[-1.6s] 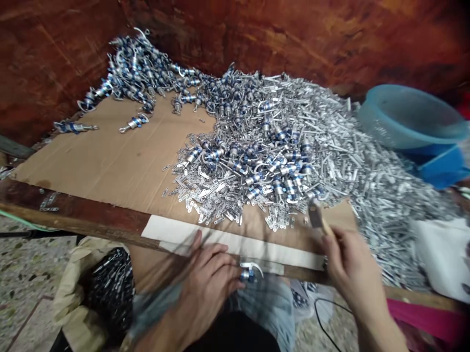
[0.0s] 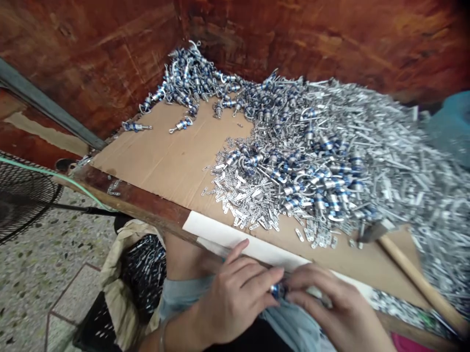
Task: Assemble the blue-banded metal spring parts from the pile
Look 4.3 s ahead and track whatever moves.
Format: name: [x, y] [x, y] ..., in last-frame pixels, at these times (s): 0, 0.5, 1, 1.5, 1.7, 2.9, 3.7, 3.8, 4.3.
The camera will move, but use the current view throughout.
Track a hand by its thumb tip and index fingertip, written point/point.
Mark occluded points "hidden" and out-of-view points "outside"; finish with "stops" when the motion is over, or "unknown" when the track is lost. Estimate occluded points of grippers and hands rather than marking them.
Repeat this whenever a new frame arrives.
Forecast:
wooden-handled hammer: [419, 281] [419, 281] [419, 281] [419, 281] [419, 281] [419, 281] [419, 281] [419, 281] [453, 316]
blue-banded metal spring part: [278, 290] [288, 292] [283, 300] [281, 305] [285, 296] [281, 286] [278, 287] [276, 285] [283, 288]
left hand: [280, 292]/[285, 276] [283, 290]/[286, 295] [281, 299]/[286, 306] [277, 293]/[279, 308] [289, 312]/[287, 288] [282, 288]/[279, 288] [282, 288]/[278, 288] stops
right hand: [290, 284]/[289, 286] [301, 298]/[299, 294] [298, 302]/[290, 300] [297, 305]/[286, 302] [292, 290]/[287, 297] [283, 272]/[277, 274] [283, 276]/[284, 279] [284, 273]/[289, 276] [387, 250]/[386, 247]

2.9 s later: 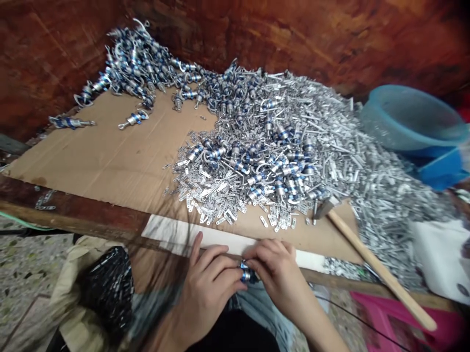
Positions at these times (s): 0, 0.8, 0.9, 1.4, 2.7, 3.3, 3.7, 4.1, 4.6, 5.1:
blue-banded metal spring part: [247, 274] [245, 275] [243, 274] [248, 276] [252, 277] [254, 280] [254, 281] [256, 286] [253, 294] [253, 277]
left hand: [246, 276]/[244, 277] [247, 276]/[244, 277] [247, 276]/[244, 277] [249, 277]/[244, 277] [249, 281]/[250, 277] [250, 283]/[255, 277] [245, 278]/[249, 280] [247, 278]/[252, 287] [261, 297]/[257, 282] [254, 281]/[252, 265]
right hand: [250, 260]/[244, 263] [250, 263]/[251, 266] [251, 261]/[255, 262] [333, 223]/[333, 220] [272, 221]/[271, 221] [262, 287]/[263, 299] [269, 284]/[264, 281] [268, 284]/[261, 278] [266, 280]/[260, 289] [267, 233]/[269, 230]

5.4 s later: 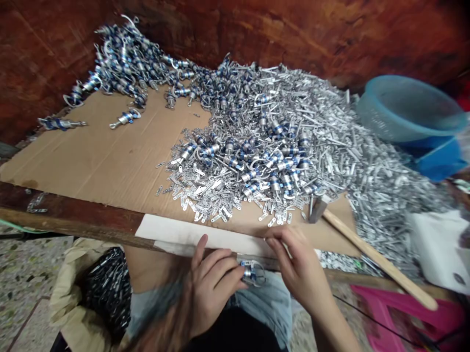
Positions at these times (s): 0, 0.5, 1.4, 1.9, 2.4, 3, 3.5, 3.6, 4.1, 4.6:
wooden-handled hammer: [371, 251] [371, 251] [319, 319] [351, 279] [360, 251] [370, 261] [366, 268] stops
blue-banded metal spring part: hidden hidden hidden hidden hidden hidden [177, 235] [183, 242] [221, 272] [239, 273]
right hand: [267, 239]/[262, 244] [245, 257]/[250, 261] [286, 289]/[273, 270] [318, 244]/[312, 235] [333, 222]/[333, 211] [324, 234]/[322, 222] [194, 227]/[190, 197] [215, 251]/[209, 210] [240, 230]/[238, 233] [253, 284]/[245, 290]

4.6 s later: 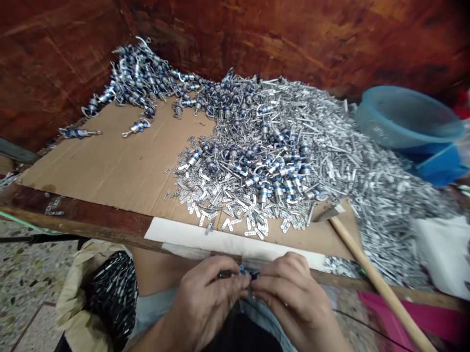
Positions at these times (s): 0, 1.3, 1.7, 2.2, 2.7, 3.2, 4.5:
blue-banded metal spring part: [245, 274] [247, 279] [245, 277] [246, 274] [239, 279] [237, 272] [243, 301]
left hand: [243, 282]/[250, 282] [244, 277]/[249, 265] [238, 276]/[246, 265] [242, 272]/[249, 263] [236, 283]/[234, 268] [228, 273]/[232, 267] [243, 295]/[249, 302]
right hand: [259, 286]/[251, 290] [253, 265]/[254, 272] [253, 266]/[247, 270] [253, 258]/[249, 265] [258, 282]/[255, 286] [261, 242]/[260, 247] [268, 297]/[259, 300]

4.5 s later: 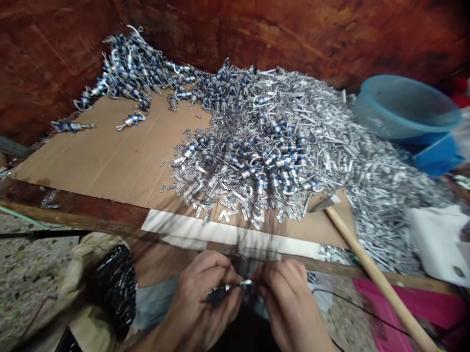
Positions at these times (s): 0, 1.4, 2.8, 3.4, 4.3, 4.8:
wooden-handled hammer: [366, 261] [366, 261] [366, 261] [363, 264] [360, 269] [368, 261]
blue-banded metal spring part: [239, 286] [245, 267] [239, 261] [241, 261] [244, 261] [243, 265]
left hand: [239, 281]/[244, 287] [237, 264]/[243, 259] [236, 264]/[240, 261] [239, 264]/[240, 261] [240, 265]/[241, 262] [238, 269]/[245, 269]
right hand: [263, 282]/[254, 285] [256, 261]/[249, 264] [249, 254]/[246, 255] unknown

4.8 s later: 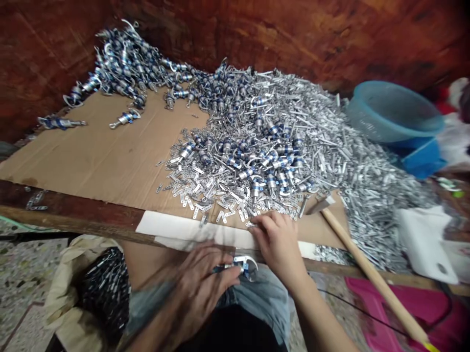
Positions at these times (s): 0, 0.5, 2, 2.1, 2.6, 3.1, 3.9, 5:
wooden-handled hammer: [365, 262] [365, 262] [365, 262] [365, 262] [365, 262] [365, 262] [365, 262] [311, 307]
blue-banded metal spring part: [241, 267] [239, 265] [242, 284] [241, 282] [242, 268] stops
left hand: [236, 271]/[243, 271] [234, 270]/[239, 268] [239, 280]/[243, 292] [237, 277]/[240, 290] [239, 272]/[243, 258] [238, 265]/[240, 262] stops
right hand: [254, 227]/[253, 225] [253, 229]/[250, 230] [262, 277]/[245, 276] [257, 280]/[243, 278] [250, 256]/[246, 258] [256, 221]/[253, 221] [246, 253]/[244, 257] [268, 273]/[254, 260]

